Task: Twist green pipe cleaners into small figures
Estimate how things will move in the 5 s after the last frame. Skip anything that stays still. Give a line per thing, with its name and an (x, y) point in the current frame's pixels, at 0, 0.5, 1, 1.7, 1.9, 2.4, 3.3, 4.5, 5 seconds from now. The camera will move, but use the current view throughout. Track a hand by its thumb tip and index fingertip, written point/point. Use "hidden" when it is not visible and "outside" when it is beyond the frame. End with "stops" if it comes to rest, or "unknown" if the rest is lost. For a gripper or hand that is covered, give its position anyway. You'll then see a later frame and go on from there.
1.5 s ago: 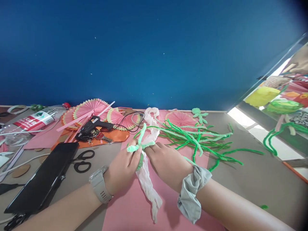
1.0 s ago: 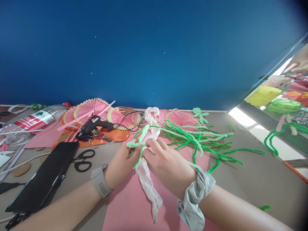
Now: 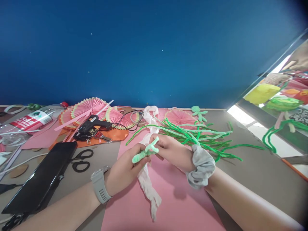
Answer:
light green pipe cleaner figure: (146, 151) (143, 153) (146, 160) (137, 148) (133, 146) (135, 149) (132, 143) (136, 150) (135, 144)
left hand: (148, 155)/(150, 157) (146, 156)/(146, 145) (146, 159)/(151, 159) (141, 144)/(144, 147) (138, 142)/(140, 149) (138, 142)/(143, 148) (139, 143)/(135, 150) (142, 146)/(144, 160) (139, 144)/(140, 147)
right hand: (151, 146)/(153, 152) (149, 148)/(151, 154) (148, 155)/(152, 154) (147, 145)/(148, 150) (146, 149)/(145, 147) (149, 142)/(149, 144) (146, 149)/(144, 153) (147, 140)/(150, 147) (147, 147)/(147, 151)

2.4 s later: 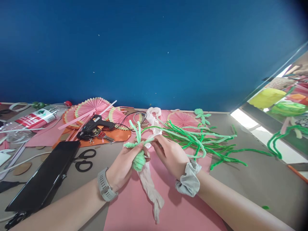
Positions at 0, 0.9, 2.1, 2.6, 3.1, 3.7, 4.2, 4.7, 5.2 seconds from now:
light green pipe cleaner figure: (139, 150) (136, 144) (140, 151) (139, 145) (139, 146) (138, 148) (134, 144) (139, 152) (143, 154)
left hand: (143, 143)/(147, 150) (143, 144)/(139, 152) (147, 148)/(148, 162) (144, 145)/(144, 149) (143, 147)/(142, 151) (143, 145)/(145, 157) (140, 143)/(140, 152) unknown
right hand: (153, 143)/(153, 145) (151, 151)/(148, 155) (152, 142)/(154, 149) (151, 149)/(151, 153) (153, 154)/(149, 157) (151, 145)/(151, 154) (155, 153)/(150, 151) (151, 153)/(147, 157) (156, 142)/(153, 145)

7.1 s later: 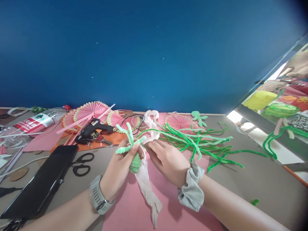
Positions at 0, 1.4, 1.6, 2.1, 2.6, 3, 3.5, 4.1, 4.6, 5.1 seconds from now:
light green pipe cleaner figure: (132, 150) (129, 147) (130, 147) (138, 157) (136, 159) (132, 150) (128, 148) (138, 160) (127, 149) (135, 150)
left hand: (138, 146)/(140, 153) (136, 146)/(134, 152) (135, 147)/(135, 151) (146, 155)/(149, 158) (146, 158)/(147, 163) (139, 148)/(138, 146) (136, 143)/(136, 150) (144, 155)/(144, 165) (134, 143)/(134, 154) (137, 150)/(139, 156)
right hand: (150, 151)/(147, 152) (148, 158)/(143, 158) (146, 159)/(139, 158) (151, 149)/(148, 150) (150, 145)/(153, 153) (151, 151)/(147, 148) (154, 157)/(151, 163) (152, 143)/(153, 147) (149, 154)/(148, 155) (153, 149)/(149, 151)

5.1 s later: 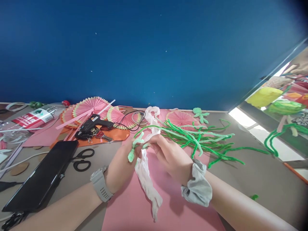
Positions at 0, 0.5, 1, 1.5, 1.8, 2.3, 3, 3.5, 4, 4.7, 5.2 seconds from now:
light green pipe cleaner figure: (136, 146) (141, 153) (128, 144) (138, 148) (138, 151) (130, 148) (141, 150) (134, 152) (134, 146) (129, 146) (143, 151)
left hand: (138, 146)/(140, 152) (146, 155)/(145, 164) (136, 141)/(135, 149) (138, 149)/(143, 151) (147, 151)/(146, 155) (138, 141)/(135, 153) (145, 151)/(146, 159) (141, 144)/(140, 160) (142, 145)/(141, 154) (138, 143)/(138, 147) (148, 153)/(150, 162)
right hand: (154, 145)/(150, 147) (153, 136)/(155, 140) (149, 151)/(147, 154) (155, 142)/(151, 147) (155, 138)/(151, 137) (151, 152)/(148, 154) (150, 140)/(151, 145) (150, 147)/(148, 146) (151, 147)/(148, 150) (146, 154)/(147, 157) (152, 143)/(155, 152)

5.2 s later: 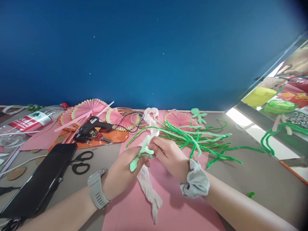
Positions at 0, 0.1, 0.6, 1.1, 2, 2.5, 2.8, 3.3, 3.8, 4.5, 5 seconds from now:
light green pipe cleaner figure: (142, 153) (144, 156) (137, 155) (136, 149) (140, 153) (135, 147) (136, 147) (142, 155) (142, 156) (138, 155) (139, 150)
left hand: (147, 155)/(149, 163) (150, 157)/(153, 168) (146, 155)/(147, 150) (141, 149)/(140, 155) (145, 151)/(145, 158) (140, 147)/(135, 156) (141, 149)/(138, 156) (148, 153)/(146, 163) (149, 153)/(151, 168) (144, 151)/(149, 154) (140, 148)/(145, 156)
right hand: (151, 144)/(154, 153) (151, 143)/(155, 153) (152, 151)/(152, 156) (148, 151)/(149, 156) (149, 142)/(152, 153) (152, 157)/(149, 158) (150, 152)/(146, 155) (150, 148)/(152, 157) (150, 146)/(154, 155) (147, 151)/(149, 159) (147, 146)/(148, 158)

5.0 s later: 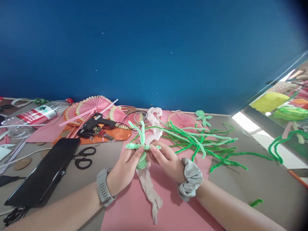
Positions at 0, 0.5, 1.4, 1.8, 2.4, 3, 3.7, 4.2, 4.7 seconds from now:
light green pipe cleaner figure: (142, 149) (141, 148) (146, 157) (142, 150) (143, 154) (146, 158) (145, 161) (144, 162) (141, 161)
left hand: (143, 147)/(148, 156) (140, 145)/(147, 149) (148, 150)/(149, 150) (142, 144)/(146, 147) (144, 146)/(145, 152) (150, 154)/(152, 153) (150, 155)/(151, 147) (148, 154)/(152, 149) (148, 151)/(147, 161)
right hand: (151, 146)/(151, 157) (156, 141)/(153, 154) (152, 143)/(147, 148) (154, 139)/(155, 144) (154, 143)/(151, 148) (151, 143)/(151, 140) (155, 146)/(148, 139) (156, 145)/(148, 144) (157, 150)/(154, 151)

